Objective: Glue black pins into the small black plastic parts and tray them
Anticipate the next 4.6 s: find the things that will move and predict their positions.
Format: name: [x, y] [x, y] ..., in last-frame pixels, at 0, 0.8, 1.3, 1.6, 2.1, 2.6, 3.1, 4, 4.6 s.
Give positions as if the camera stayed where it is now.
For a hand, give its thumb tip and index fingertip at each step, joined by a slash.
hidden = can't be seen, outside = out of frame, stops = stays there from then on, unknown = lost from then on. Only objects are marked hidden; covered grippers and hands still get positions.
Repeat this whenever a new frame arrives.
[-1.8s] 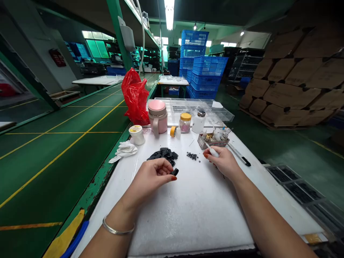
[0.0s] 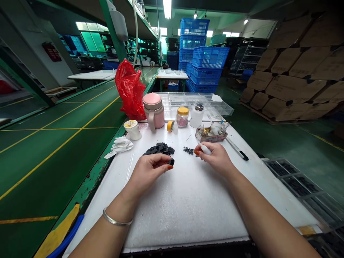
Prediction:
small white glue bottle: [205, 149] [246, 160] [239, 169] [219, 149] [204, 151] [204, 159] [200, 162] [200, 157] [198, 155]
small black plastic part: [171, 162] [170, 150] [181, 151] [180, 155] [177, 151] [179, 154] [180, 155] stops
thin black pin: hidden hidden [230, 172] [204, 154] [187, 153] [185, 157] [184, 159] hidden hidden
left hand: [174, 165]/[173, 161] [177, 154]/[175, 149] [183, 152]/[184, 145] [182, 156]/[184, 149] [180, 155]/[180, 150] [182, 157]/[182, 152] [184, 161]/[182, 155] stops
right hand: [196, 151]/[196, 154] [243, 164]/[242, 168] [236, 170]/[235, 173] [206, 152]/[208, 156] [189, 152]/[192, 157] [190, 156]/[190, 158] [190, 159]/[188, 161] [185, 157]/[186, 159] [183, 158]/[187, 162]

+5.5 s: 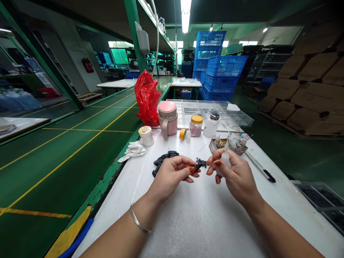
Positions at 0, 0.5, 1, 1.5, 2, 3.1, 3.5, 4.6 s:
small white glue bottle: [225, 158] [234, 157] [227, 159] stops
left hand: [199, 166]/[197, 166] [200, 171]/[198, 167] [198, 175]/[199, 172] stops
right hand: [212, 157]/[212, 158] [223, 159]/[229, 154] [222, 159]/[220, 158] stops

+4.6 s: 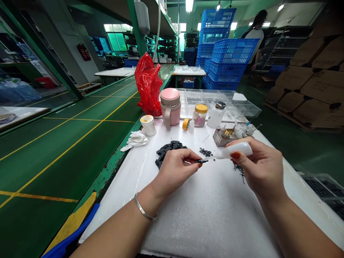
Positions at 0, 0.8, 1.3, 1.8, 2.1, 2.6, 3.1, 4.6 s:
small white glue bottle: [236, 151] [229, 150] [217, 159] [220, 159] [220, 169] [222, 164] [224, 159] [248, 142]
small black plastic part: [200, 161] [199, 154] [200, 157] [200, 156] [202, 156] [202, 157] [205, 157] [232, 135]
left hand: [202, 165]/[204, 162] [204, 161]/[199, 156] [205, 166]/[199, 159] [204, 161]/[197, 145] [206, 164]/[196, 143] [207, 163]/[196, 142] [207, 164]/[197, 142] [212, 157]/[215, 160]
right hand: [228, 149]/[228, 151] [214, 156]/[217, 149] [200, 163]/[202, 170] [202, 159]/[204, 165] [207, 163]/[205, 167] [204, 161]/[203, 161] [204, 159]/[206, 162] [230, 138]/[231, 139]

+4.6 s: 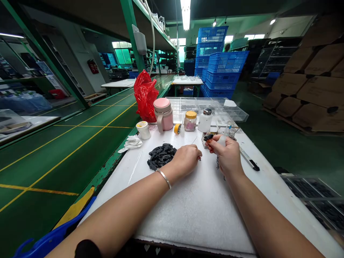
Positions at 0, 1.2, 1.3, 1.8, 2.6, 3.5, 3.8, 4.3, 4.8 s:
small white glue bottle: [221, 142] [205, 152] [205, 152] [204, 154] stops
small black plastic part: [209, 137] [191, 152] [191, 152] [189, 154] stops
left hand: [196, 158]/[200, 160] [181, 153]/[180, 152] [181, 154]/[181, 152] [182, 154]/[180, 153] [181, 152]/[179, 150] [182, 153]/[180, 152] [183, 154]/[180, 153] stops
right hand: [207, 140]/[209, 140] [189, 154]/[194, 157] [189, 155]/[193, 158] [189, 156]/[192, 160] stops

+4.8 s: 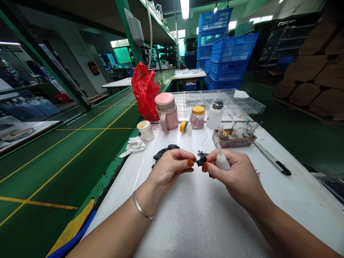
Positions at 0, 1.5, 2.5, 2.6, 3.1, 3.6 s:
small white glue bottle: [221, 161] [220, 172] [222, 163] [222, 163] [219, 160] [217, 163]
left hand: [197, 163]/[193, 159] [197, 164]/[193, 158] [196, 157]/[193, 159] [197, 156]/[193, 159] [198, 155]/[199, 155] [199, 158]/[198, 155]

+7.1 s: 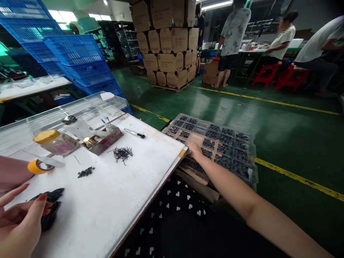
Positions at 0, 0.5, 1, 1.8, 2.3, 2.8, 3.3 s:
small white glue bottle: hidden hidden [120, 134] [79, 173] [77, 177] [69, 183] [65, 186]
small black plastic part: hidden hidden hidden hidden [35, 244] [35, 220] [38, 210]
right hand: [184, 151]/[186, 150] [186, 145]/[188, 144] [99, 150]/[112, 149] [64, 184]/[80, 181] [60, 189]/[76, 187] [49, 201]/[69, 197] [46, 202]/[47, 203]

